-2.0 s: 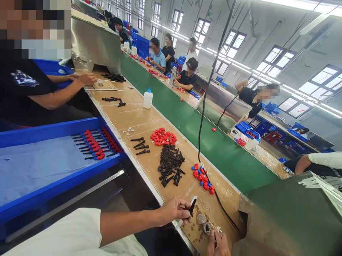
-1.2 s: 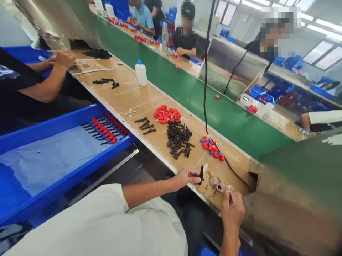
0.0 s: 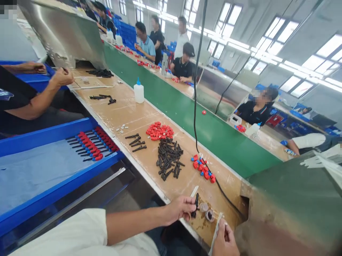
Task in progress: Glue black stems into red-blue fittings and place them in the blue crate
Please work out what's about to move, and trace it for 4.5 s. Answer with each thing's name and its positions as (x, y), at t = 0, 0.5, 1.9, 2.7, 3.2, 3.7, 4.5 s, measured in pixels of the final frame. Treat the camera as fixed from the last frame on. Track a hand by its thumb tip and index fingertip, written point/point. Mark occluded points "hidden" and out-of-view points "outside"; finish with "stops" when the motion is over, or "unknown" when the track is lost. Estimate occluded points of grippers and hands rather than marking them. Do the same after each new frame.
black plastic stem: (196, 205) (195, 207) (200, 212) (199, 213) (196, 211) (195, 209) (186, 194)
cotton swab glue applicator: (219, 218) (218, 223) (211, 232) (207, 235) (202, 238) (200, 232) (211, 210)
left hand: (198, 209)/(197, 212) (198, 209)/(197, 211) (202, 217)/(202, 218) (199, 220)/(199, 223) (197, 217)/(198, 221) (196, 215)/(196, 217) (187, 198)/(187, 201)
right hand: (222, 220)/(220, 224) (221, 218)/(221, 222) (214, 234)/(212, 233) (209, 239)/(207, 234) (203, 243)/(201, 240) (202, 238)/(200, 233) (226, 209)/(226, 206)

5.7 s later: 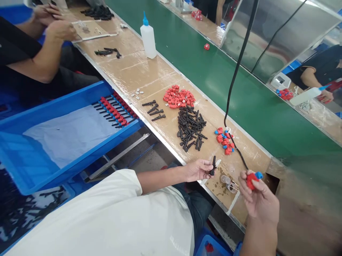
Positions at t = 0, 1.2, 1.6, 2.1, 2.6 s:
black plastic stem: (213, 166) (220, 181) (220, 183) (221, 180) (218, 186)
red fitting with blue cap: (253, 180) (220, 198) (217, 197) (219, 195) (216, 206)
left hand: (215, 168)/(215, 169) (224, 192)/(212, 187) (224, 192)/(213, 186) (224, 190)/(220, 189) (217, 198)/(220, 205)
right hand: (251, 180)/(247, 174) (221, 203)/(226, 188) (216, 202)/(225, 188) (222, 200)/(214, 190) (201, 198)/(217, 199)

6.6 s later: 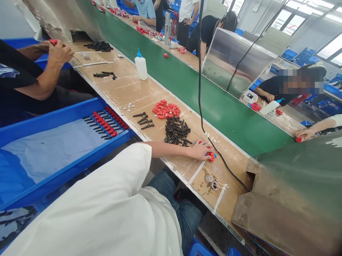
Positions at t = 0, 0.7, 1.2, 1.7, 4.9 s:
small pile of red-blue fittings: (208, 153) (199, 149) stops
left hand: (212, 159)/(213, 153) (206, 136)/(207, 135) outside outside outside

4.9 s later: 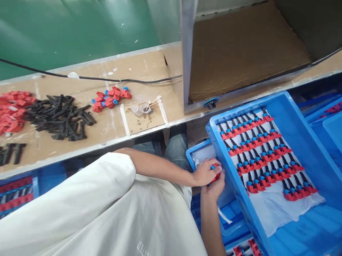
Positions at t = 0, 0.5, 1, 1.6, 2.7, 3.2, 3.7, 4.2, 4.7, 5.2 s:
cotton swab glue applicator: (153, 103) (153, 103) (153, 103) (153, 103) (153, 103) (153, 103) (153, 103) (153, 103) (153, 95) (143, 94)
handful of red-blue fittings: (215, 173) (163, 139) (64, 73) (86, 85) (77, 86) stops
black plastic stem: hidden hidden hidden hidden hidden hidden hidden hidden (81, 126) (108, 127)

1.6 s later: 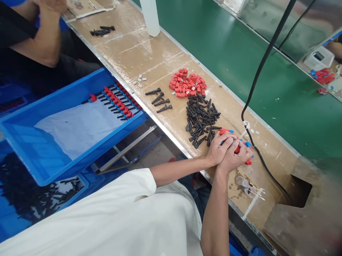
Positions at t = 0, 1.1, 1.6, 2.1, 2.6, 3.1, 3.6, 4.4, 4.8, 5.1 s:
cotton swab glue applicator: (258, 193) (258, 193) (258, 193) (258, 193) (258, 193) (258, 196) (259, 196) (258, 197) (266, 206) (262, 202)
black plastic stem: hidden hidden hidden hidden hidden (221, 191) (224, 200) (227, 193) (231, 198) (233, 199)
left hand: (231, 138)/(237, 140) (231, 140)/(239, 140) (204, 150)/(206, 149) (220, 145)/(215, 134) (215, 144)/(218, 138) (230, 191)/(223, 182) (232, 203)/(227, 200) (232, 195)/(231, 196) (237, 197)/(235, 199) (240, 198)/(237, 199)
right hand: (238, 140)/(235, 142) (223, 168)/(220, 164) (205, 194)/(200, 192) (197, 198)/(191, 197) (204, 199)/(199, 197) (265, 206)/(263, 200) (259, 198)/(255, 193) (261, 201)/(256, 197) (271, 209)/(267, 206) (267, 205)/(263, 206)

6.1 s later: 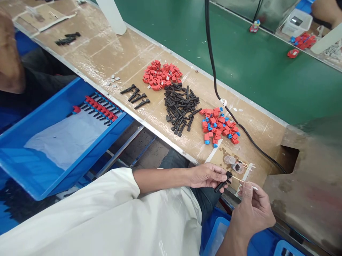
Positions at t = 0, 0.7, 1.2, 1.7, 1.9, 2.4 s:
cotton swab glue applicator: (245, 183) (241, 186) (237, 187) (239, 188) (255, 188) (243, 168)
black plastic stem: (223, 182) (219, 182) (217, 183) (215, 181) (215, 182) (206, 178)
left hand: (230, 179)/(230, 182) (228, 181)/(225, 183) (224, 180)/(224, 184) (220, 179)/(222, 182) (218, 178)/(221, 182) (209, 174)/(213, 178)
right hand: (248, 182)/(248, 184) (243, 190)/(242, 185) (236, 189)/(236, 187) (239, 190)/(239, 188) (257, 189)/(256, 190) (255, 179)/(265, 173)

